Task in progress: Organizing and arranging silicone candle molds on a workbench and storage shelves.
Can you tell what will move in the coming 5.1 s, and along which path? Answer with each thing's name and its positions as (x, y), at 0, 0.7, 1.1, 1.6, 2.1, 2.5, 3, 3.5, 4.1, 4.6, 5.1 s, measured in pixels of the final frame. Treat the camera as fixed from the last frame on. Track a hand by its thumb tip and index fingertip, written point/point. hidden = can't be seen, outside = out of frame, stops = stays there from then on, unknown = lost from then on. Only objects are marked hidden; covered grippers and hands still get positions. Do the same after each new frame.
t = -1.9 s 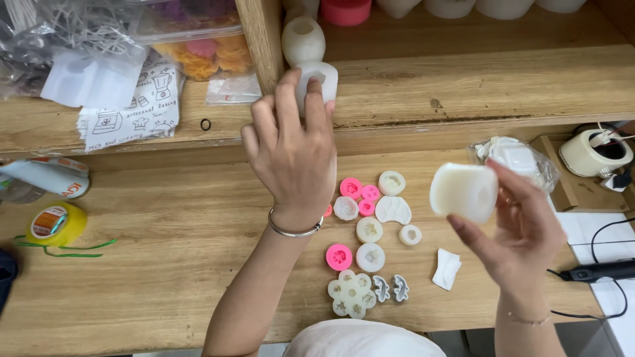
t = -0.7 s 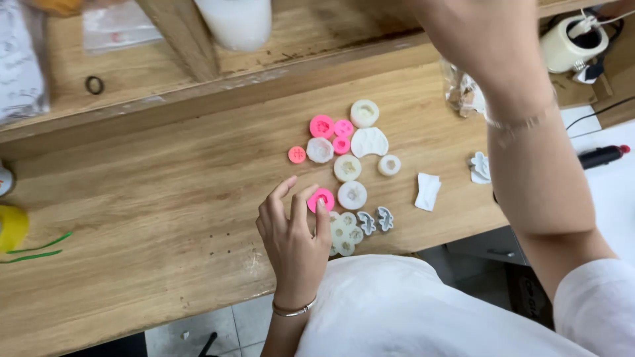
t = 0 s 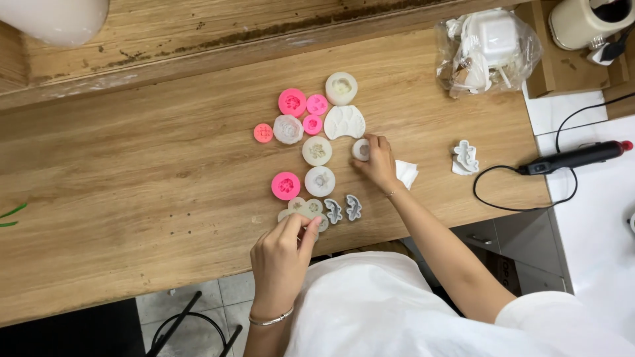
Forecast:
small white cylindrical mold: (362, 150) (383, 173) outside outside hidden hidden hidden hidden outside stops
wide round white mold: (319, 180) (319, 180) (319, 180) (319, 180) (319, 180) (319, 180) (315, 181) (327, 186) (321, 81) outside hidden
left hand: (318, 222)/(306, 229) (331, 220)/(324, 221) (297, 237)/(291, 235) (225, 254)/(221, 254) (237, 246)/(233, 241) (289, 202)/(286, 186) (303, 192)/(300, 167) (314, 206)/(303, 179) (238, 240)/(195, 213) (198, 244)/(193, 223) (240, 194)/(239, 186)
right hand: (353, 164)/(366, 134) (377, 189)/(385, 138) (236, 23)/outside outside (247, 46)/(269, 32) (317, 178)/(337, 152) (310, 202)/(321, 165) (323, 208)/(331, 169) (267, 180)/outside outside outside

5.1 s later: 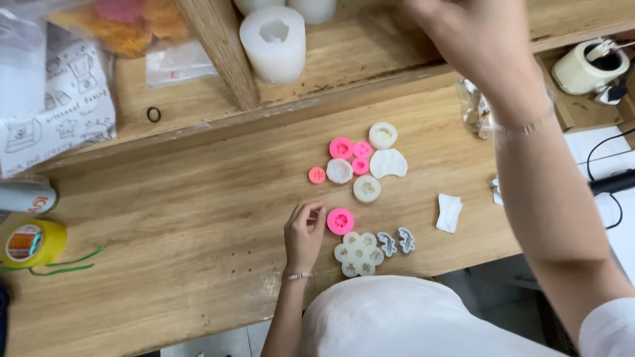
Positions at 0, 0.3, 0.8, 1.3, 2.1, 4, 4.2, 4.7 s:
small coral round mold: (316, 176) (316, 176) (320, 183) (359, 197) (485, 10) hidden hidden hidden
left hand: (323, 210)/(321, 203) (318, 194)/(312, 177) (326, 189)/(317, 173) (363, 212)/(342, 175) (449, 141)/(439, 78) (338, 235)/(324, 213) (345, 238)/(324, 212) (352, 232)/(316, 204)
right hand: (387, 22)/(403, 6) (456, 167)/(462, 166) (406, 224)/(402, 215) (375, 222)/(380, 186) (454, 50)/outside (533, 51)/(534, 44) (496, 147)/(488, 147) (370, 227)/(369, 200)

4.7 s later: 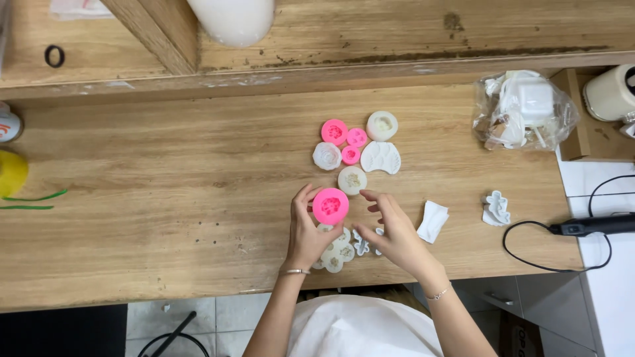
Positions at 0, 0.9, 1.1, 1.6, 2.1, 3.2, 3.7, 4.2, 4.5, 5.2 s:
large pink round mold: (330, 206) outside outside outside hidden hidden outside stops
flower-shaped multi-cavity mold: (336, 252) (336, 252) (336, 252) (336, 252) (336, 244) (335, 226) (468, 194) outside outside outside
left hand: (341, 223)/(308, 187) (514, 132)/(532, 12) (465, 140)/(499, 41) (457, 122)/(498, 54) (327, 235)/(323, 207) (331, 253)/(302, 190) (451, 255)/(411, 115) outside outside outside
right hand: (360, 223)/(365, 194) outside outside (405, 12)/outside (512, 142)/(528, 132) (355, 245)/(348, 203) (535, 269)/(633, 148) outside outside outside

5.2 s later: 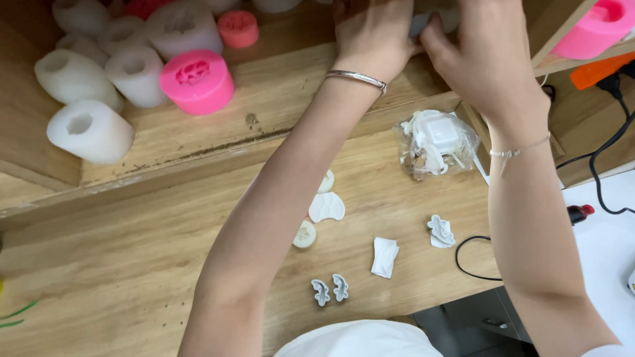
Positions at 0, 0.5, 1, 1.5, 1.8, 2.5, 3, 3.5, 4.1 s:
flower-shaped multi-cavity mold: (425, 24) (432, 24) (440, 25) stops
translucent white rose mold: (284, 226) (284, 226) (284, 227) (281, 228) (265, 242) (201, 134) (217, 119) (198, 119) (198, 119)
left hand: (425, 42)/outside (290, 214)/(282, 220) (289, 240)/(276, 210) (286, 237)/(273, 220) (271, 249)/(250, 224) (216, 171)/(113, 128) (222, 145)/(179, 147) (254, 238)/(238, 237) (229, 296)/(224, 287)
right hand: (431, 36)/(433, 2) (355, 252)/(353, 240) (327, 312)/(321, 294) (326, 305)/(326, 293) (321, 310)/(318, 298) (324, 316)/(317, 302) (328, 317)/(325, 303) (325, 310)/(319, 297) (300, 257)/(304, 225)

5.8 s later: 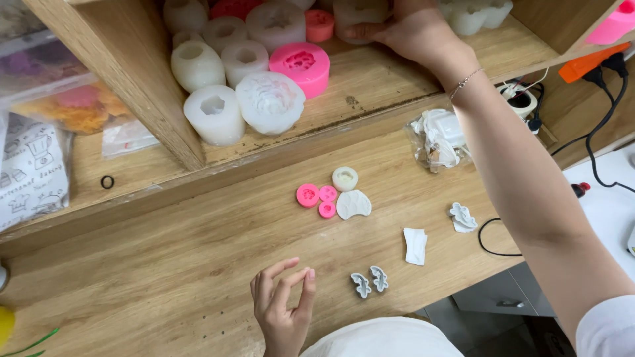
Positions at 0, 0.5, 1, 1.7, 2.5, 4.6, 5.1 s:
round cream flower mold: (359, 19) hidden hidden hidden outside stops
flat white leaf mold: (353, 204) (353, 204) (357, 191) (354, 207) (384, 243) (421, 23) (421, 23)
round cream deep-cavity mold: (344, 178) (344, 178) (344, 178) (344, 178) (344, 178) (344, 178) (350, 158)
left hand: (312, 274)/(306, 273) (337, 249)/(335, 235) (377, 252)/(373, 249) (384, 249)/(381, 246) (369, 257)/(368, 252) (364, 263)/(362, 263) (357, 280)/(354, 273)
right hand: (353, 40)/outside (430, 155)/(425, 157) (367, 201)/(368, 176) (359, 218)/(363, 190) (396, 238)/(397, 228) unknown

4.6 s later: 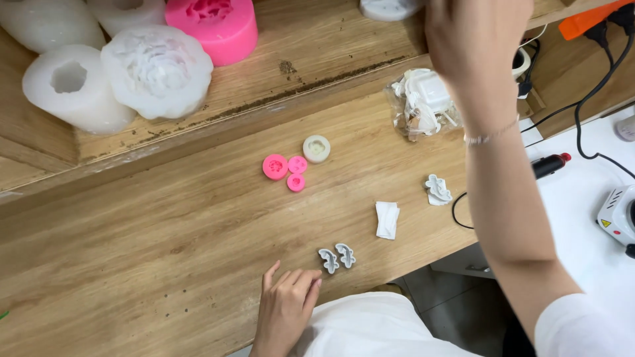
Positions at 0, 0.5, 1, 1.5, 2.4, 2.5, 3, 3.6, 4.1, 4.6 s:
round cream deep-cavity mold: (316, 149) (320, 149) (313, 156) (360, 169) (255, 25) (254, 24) (260, 12) stops
small pink single-cavity mold: (296, 182) (296, 182) (296, 182) (296, 182) (296, 182) (296, 182) (296, 182) (288, 185) (310, 188) (431, 120)
left hand: (317, 281)/(317, 279) (312, 293)/(311, 284) (304, 318)/(300, 303) (313, 277)/(313, 269) (260, 286)/(263, 273) (261, 280)/(265, 268) (278, 279)/(271, 276) (275, 308)/(269, 309) (289, 265)/(283, 258) (303, 195)/(303, 179)

